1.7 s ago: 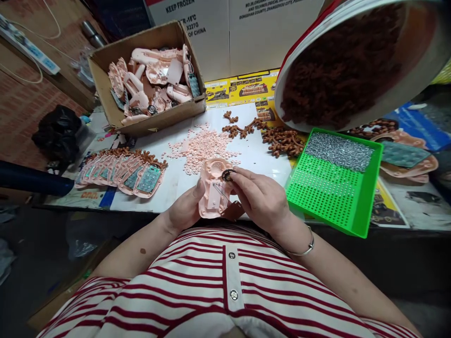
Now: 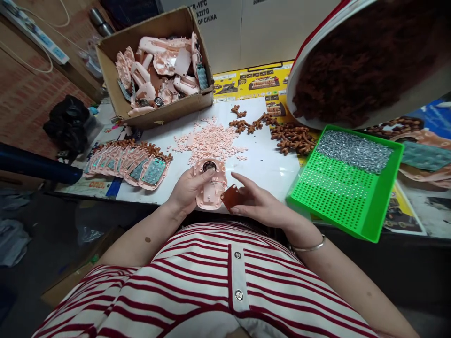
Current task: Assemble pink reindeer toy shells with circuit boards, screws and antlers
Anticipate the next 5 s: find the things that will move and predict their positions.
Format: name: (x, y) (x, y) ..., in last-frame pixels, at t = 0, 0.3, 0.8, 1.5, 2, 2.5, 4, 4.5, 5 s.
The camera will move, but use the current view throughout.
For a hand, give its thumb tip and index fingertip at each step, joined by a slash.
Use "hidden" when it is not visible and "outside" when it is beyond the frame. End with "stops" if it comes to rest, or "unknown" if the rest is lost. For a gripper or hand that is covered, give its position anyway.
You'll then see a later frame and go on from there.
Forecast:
pink toy shell: (210, 184) (211, 198) (217, 200) (218, 199) (219, 202) (222, 193) (217, 193) (218, 193) (218, 200)
circuit board with wired speaker: (232, 197) (244, 201) (239, 165) (249, 174) (247, 174) (249, 174) (221, 193) (222, 194) (220, 202)
left hand: (220, 169)/(216, 168) (226, 183)/(226, 181) (235, 193)/(234, 189) (234, 188)/(232, 188) (236, 190)/(232, 190) (228, 193)/(231, 188) (225, 181)/(227, 179) (221, 184)/(227, 179) (228, 194)/(228, 188)
right hand: (233, 206)/(229, 171) (246, 220)/(232, 190) (234, 165)/(245, 184) (243, 171)/(248, 160) (244, 168)/(255, 179) (247, 165)/(253, 174) (226, 203)/(216, 203) (222, 204)/(215, 201) (227, 184)/(220, 179)

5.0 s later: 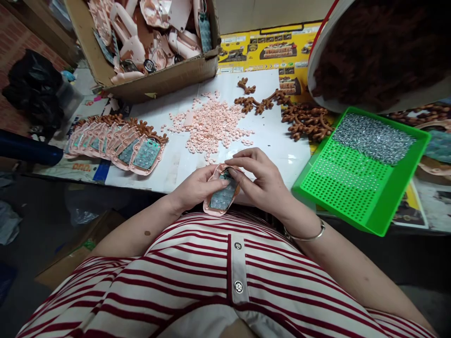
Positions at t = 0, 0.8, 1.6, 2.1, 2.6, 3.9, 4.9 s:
pink toy shell: (221, 190) (220, 187) (223, 182) (224, 179) (224, 176) (274, 175) (277, 173)
circuit board with wired speaker: (223, 192) (222, 187) (224, 183) (225, 179) (226, 177) (275, 174) (277, 173)
left hand: (233, 183)/(232, 176) (230, 174)/(230, 172) (234, 180)/(232, 164) (236, 176)/(235, 164) (236, 175)/(237, 162) (292, 175)/(286, 166) (294, 172)/(288, 162)
right hand: (232, 172)/(224, 166) (220, 195)/(223, 163) (216, 197)/(222, 166) (217, 195)/(225, 164) (228, 181)/(226, 163) unknown

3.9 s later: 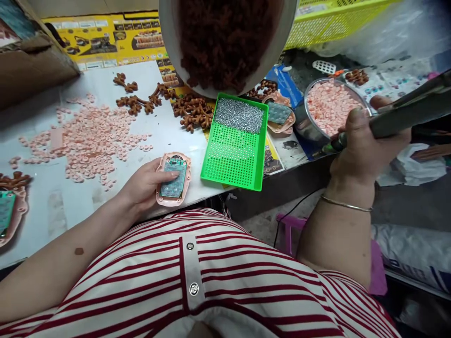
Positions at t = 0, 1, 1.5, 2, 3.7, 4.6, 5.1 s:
electric screwdriver: hidden (284, 106) (277, 109) hidden hidden (279, 112) (273, 163)

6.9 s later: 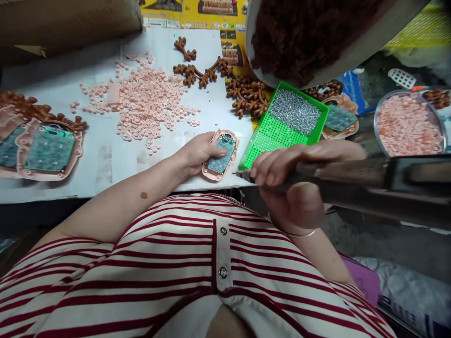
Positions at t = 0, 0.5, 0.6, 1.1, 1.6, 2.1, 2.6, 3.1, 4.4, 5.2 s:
pink toy shell: (220, 155) (185, 159) (176, 158) (146, 155) (134, 145) (150, 152) (167, 171) (171, 174) (178, 181) (176, 183)
circuit board with wired speaker: (221, 155) (186, 159) (177, 158) (147, 156) (133, 146) (150, 154) (167, 172) (171, 175) (179, 182) (177, 184)
electric screwdriver: (356, 183) (389, 188) (394, 185) (412, 152) stops
brown toy antlers: (209, 73) (209, 73) (209, 73) (207, 77) (214, 80) (196, 151) (202, 128) (193, 137) (197, 150) (192, 153)
left hand: (231, 157)/(232, 146) (196, 156)/(202, 143) (187, 155)/(194, 141) (158, 151)/(168, 137) (143, 143)/(154, 130) (161, 148)/(173, 129) (182, 169)/(189, 153) (184, 172)/(189, 159) (192, 182)/(195, 172) (190, 182)/(193, 170)
right hand: (286, 186)/(279, 154) (380, 184)/(416, 164) (384, 184)/(379, 147) (199, 81)/(204, 98) (207, 77)/(211, 75) (182, 149)/(184, 142) (204, 138)/(207, 134) (193, 149)/(200, 144) (192, 151)/(193, 142) (190, 149)/(191, 142)

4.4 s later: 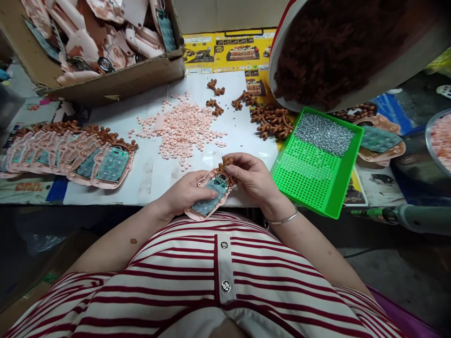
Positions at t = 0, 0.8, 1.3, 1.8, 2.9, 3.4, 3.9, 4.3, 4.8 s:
pink toy shell: (209, 194) (208, 196) (203, 195) (58, 154) (25, 153) stops
circuit board with wired speaker: (210, 195) (209, 197) (204, 196) (59, 155) (25, 153) stops
brown toy antlers: (225, 167) (221, 170) (217, 167) (57, 123) (44, 128) stops
pink toy shell: hidden hidden hidden hidden hidden outside (118, 22) (195, 147) (179, 185)
circuit board with wired speaker: hidden hidden hidden hidden hidden (125, 20) (170, 105) (206, 162) (207, 185)
left hand: (222, 196)/(224, 187) (221, 197)/(222, 185) (217, 194)/(224, 185) (68, 147)/(55, 131) outside (103, 6)/outside (135, 59)/(131, 33) (179, 149)/(187, 131) (181, 198)/(196, 175)
right hand: (224, 168)/(224, 160) (223, 166)/(222, 160) (225, 174)/(227, 168) (213, 176)/(217, 170) (197, 174)/(196, 179) (202, 171)/(200, 176) (197, 109)/(197, 100) (212, 146)/(198, 140) (208, 174)/(200, 163)

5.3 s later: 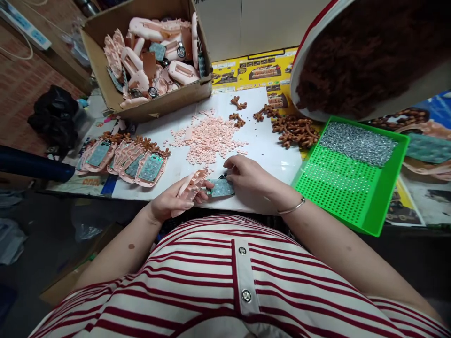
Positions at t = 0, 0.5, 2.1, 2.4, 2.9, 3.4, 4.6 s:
pink toy shell: (192, 189) (190, 189) (206, 194) (209, 188) (204, 180) (212, 197) (215, 197)
circuit board with wired speaker: (221, 189) (216, 194) (222, 210) (226, 205) (225, 195) (235, 166) (235, 163)
left hand: (192, 206)/(208, 178) (191, 207)/(205, 183) (205, 201)/(220, 189) (210, 197)/(224, 166) (210, 163)/(211, 164) (213, 170)/(224, 180) (226, 186)/(225, 184)
right hand: (230, 176)/(223, 170) (218, 180)/(222, 181) (219, 184)/(212, 175) (221, 176)/(214, 170) (221, 200)/(220, 162) (228, 170)/(226, 175) (224, 165)/(235, 160)

